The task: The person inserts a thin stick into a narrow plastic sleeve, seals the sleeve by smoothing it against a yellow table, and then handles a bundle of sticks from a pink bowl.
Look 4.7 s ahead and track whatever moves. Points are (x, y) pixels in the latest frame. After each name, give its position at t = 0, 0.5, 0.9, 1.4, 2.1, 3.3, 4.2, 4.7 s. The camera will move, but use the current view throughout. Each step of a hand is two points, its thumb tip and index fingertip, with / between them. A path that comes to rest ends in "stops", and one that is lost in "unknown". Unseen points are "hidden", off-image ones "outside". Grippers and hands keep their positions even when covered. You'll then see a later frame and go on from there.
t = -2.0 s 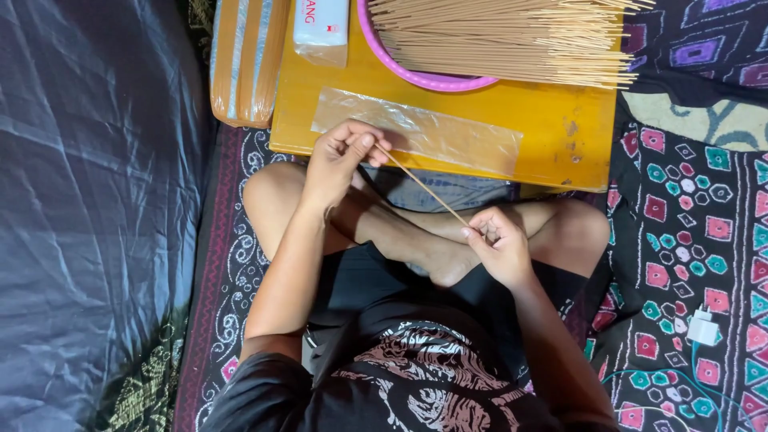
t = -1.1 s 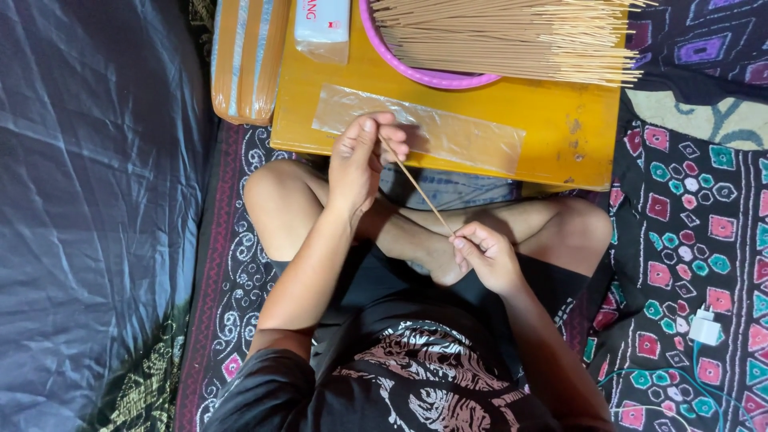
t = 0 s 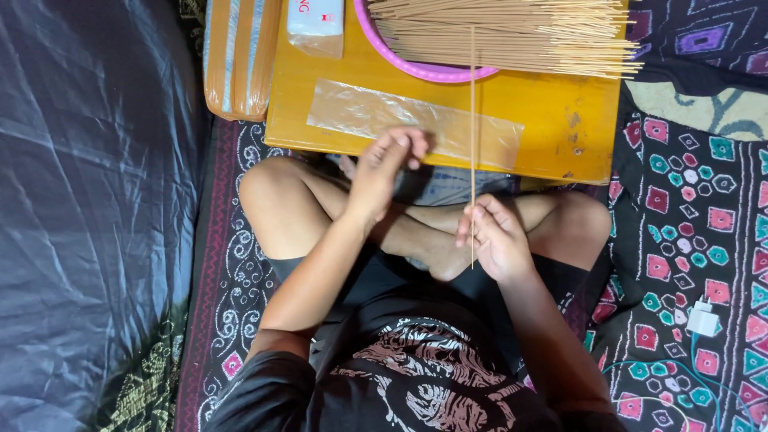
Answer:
thin tan incense stick: (473, 146) (381, 135) (392, 149) (390, 148) (365, 132) (490, 184) (562, 161) (527, 173)
left hand: (406, 136)/(421, 134) (413, 155)/(421, 158) (410, 153)/(420, 158) (411, 153)/(419, 159) (398, 155)/(405, 157) (394, 171)/(393, 169) (441, 213)/(445, 209) (415, 221)/(419, 231)
right hand: (476, 208)/(469, 209) (479, 208)/(471, 213) (490, 210)/(491, 190) (497, 200)/(491, 193) (459, 222)/(456, 211) (501, 186)/(492, 179) (470, 193)/(461, 192) (589, 143)/(581, 142)

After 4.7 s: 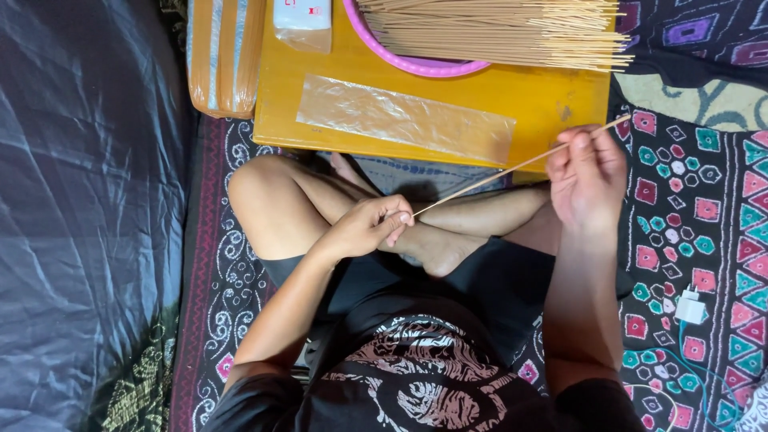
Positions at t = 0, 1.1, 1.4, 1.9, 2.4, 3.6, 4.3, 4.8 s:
thin tan incense stick: (520, 166) (523, 146) (511, 161) (501, 173) (530, 149) (491, 152) (513, 153) (510, 169)
left hand: (408, 216)/(412, 226) (447, 213)/(450, 212) (432, 215)/(439, 220) (421, 214)/(426, 225) (436, 211)/(435, 214) (414, 204)/(419, 213) (433, 203)/(435, 211) (425, 206)/(428, 216)
right hand: (581, 135)/(573, 134) (484, 173)/(472, 176) (517, 153)/(501, 155) (643, 116)/(625, 119) (459, 192)/(450, 186) (513, 159)/(506, 145) (445, 195)/(437, 191) (614, 118)/(601, 114)

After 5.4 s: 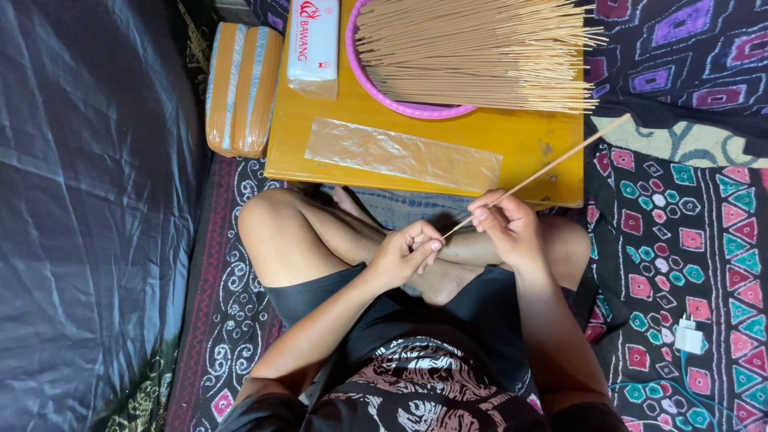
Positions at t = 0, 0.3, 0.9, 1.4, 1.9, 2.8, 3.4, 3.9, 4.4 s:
thin tan incense stick: (532, 179) (527, 174) (512, 200) (514, 195) (504, 200) (401, 135) (373, 184) (405, 205) (404, 202)
left hand: (440, 242)/(441, 244) (437, 239)/(441, 247) (420, 239)/(424, 249) (425, 244)/(423, 253) (418, 248)/(417, 254) (431, 220)/(434, 219) (408, 200)/(413, 200) (432, 218)/(437, 213) (404, 201)/(411, 199)
right hand: (476, 209)/(469, 207) (439, 238)/(437, 230) (582, 164)/(565, 165) (485, 206)/(477, 206) (501, 197)/(489, 197) (431, 239)/(430, 229) (454, 236)/(452, 231) (452, 232)/(448, 227) (468, 226)/(463, 221)

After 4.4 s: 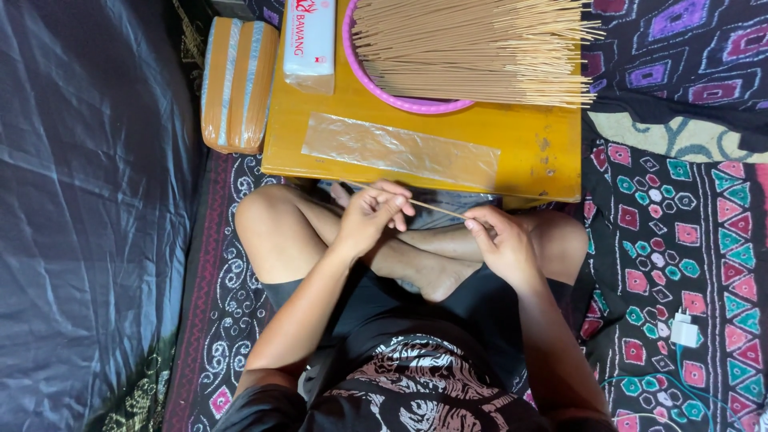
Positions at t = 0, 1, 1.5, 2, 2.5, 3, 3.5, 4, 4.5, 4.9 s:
thin tan incense stick: (402, 198) (416, 199) (528, 174) (518, 200) (512, 201) (512, 201) (519, 195) (522, 197) (461, 171) (417, 148)
left hand: (402, 197)/(409, 196) (376, 178)/(382, 174) (451, 234)/(448, 233) (431, 232)/(430, 237) (423, 227)/(421, 232) (424, 230)/(424, 236) (432, 228)/(433, 237) (438, 234)/(434, 236) (430, 228)/(436, 233) (442, 219)/(449, 215)
right hand: (466, 222)/(462, 217) (471, 235)/(469, 229) (457, 221)/(456, 218) (494, 205)/(488, 202) (521, 197)/(515, 193) (527, 193)/(518, 187) (468, 214)/(463, 211) (471, 217)/(465, 215) (539, 180)/(535, 173) (445, 231)/(434, 251)

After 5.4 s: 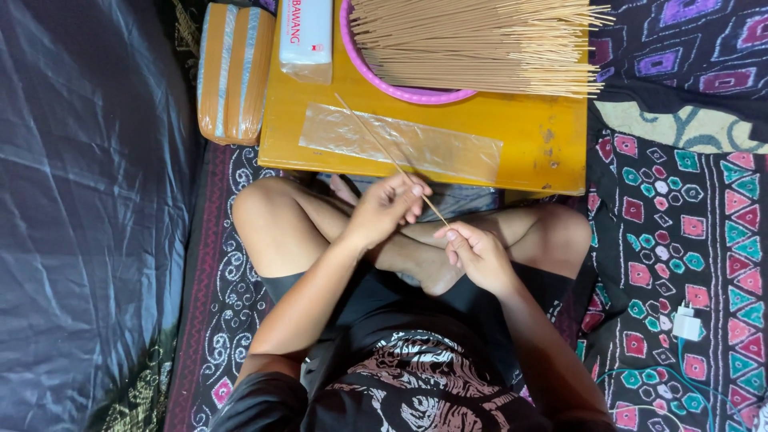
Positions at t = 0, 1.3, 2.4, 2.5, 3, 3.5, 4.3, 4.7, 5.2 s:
thin tan incense stick: (396, 164) (396, 174) (442, 166) (462, 150) (677, 109) (656, 122) (643, 202) (608, 214) (609, 214)
narrow clear plastic sleeve: (401, 143) (401, 143) (401, 143) (401, 143) (401, 143) (380, 147) (368, 148) (368, 149) (370, 158)
left hand: (419, 188)/(424, 193) (406, 179)/(413, 177) (320, 130)/(323, 120) (323, 130)/(325, 122) (464, 185)/(470, 172) (450, 175)/(439, 178) (423, 167)/(417, 179) (424, 167)/(418, 180) (430, 173)/(432, 173)
right hand: (451, 231)/(437, 237) (458, 224)/(449, 213) (500, 216)/(491, 200) (514, 212)/(502, 194) (616, 169)/(641, 151) (586, 156)/(589, 144) (752, 290)/(735, 268) (694, 250)/(669, 244) (720, 252)/(689, 236)

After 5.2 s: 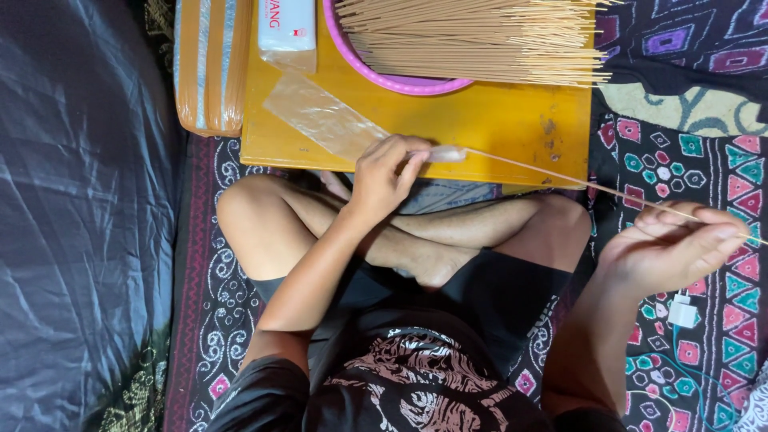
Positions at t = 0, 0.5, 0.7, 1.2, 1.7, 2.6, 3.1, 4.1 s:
thin tan incense stick: (614, 193) (613, 188) (616, 170) (625, 164) (619, 160) (516, 162) (495, 177) (583, 183)
narrow clear plastic sleeve: (360, 137) (447, 208) (448, 189) (441, 172) (449, 177) (453, 166) (447, 172) (443, 177)
left hand: (424, 152)/(427, 152) (445, 187)/(439, 181) (447, 160)/(446, 161) (444, 141)/(442, 147) (448, 150)/(453, 153) (447, 148)/(442, 131) (447, 144)/(450, 139) (443, 148)/(439, 159)
right hand: (732, 233)/(700, 215) (731, 210)/(704, 194) (767, 202)/(731, 191) outside outside/(749, 168) (473, 142)/(481, 151) (457, 155)/(472, 178) (661, 152)/(593, 160)

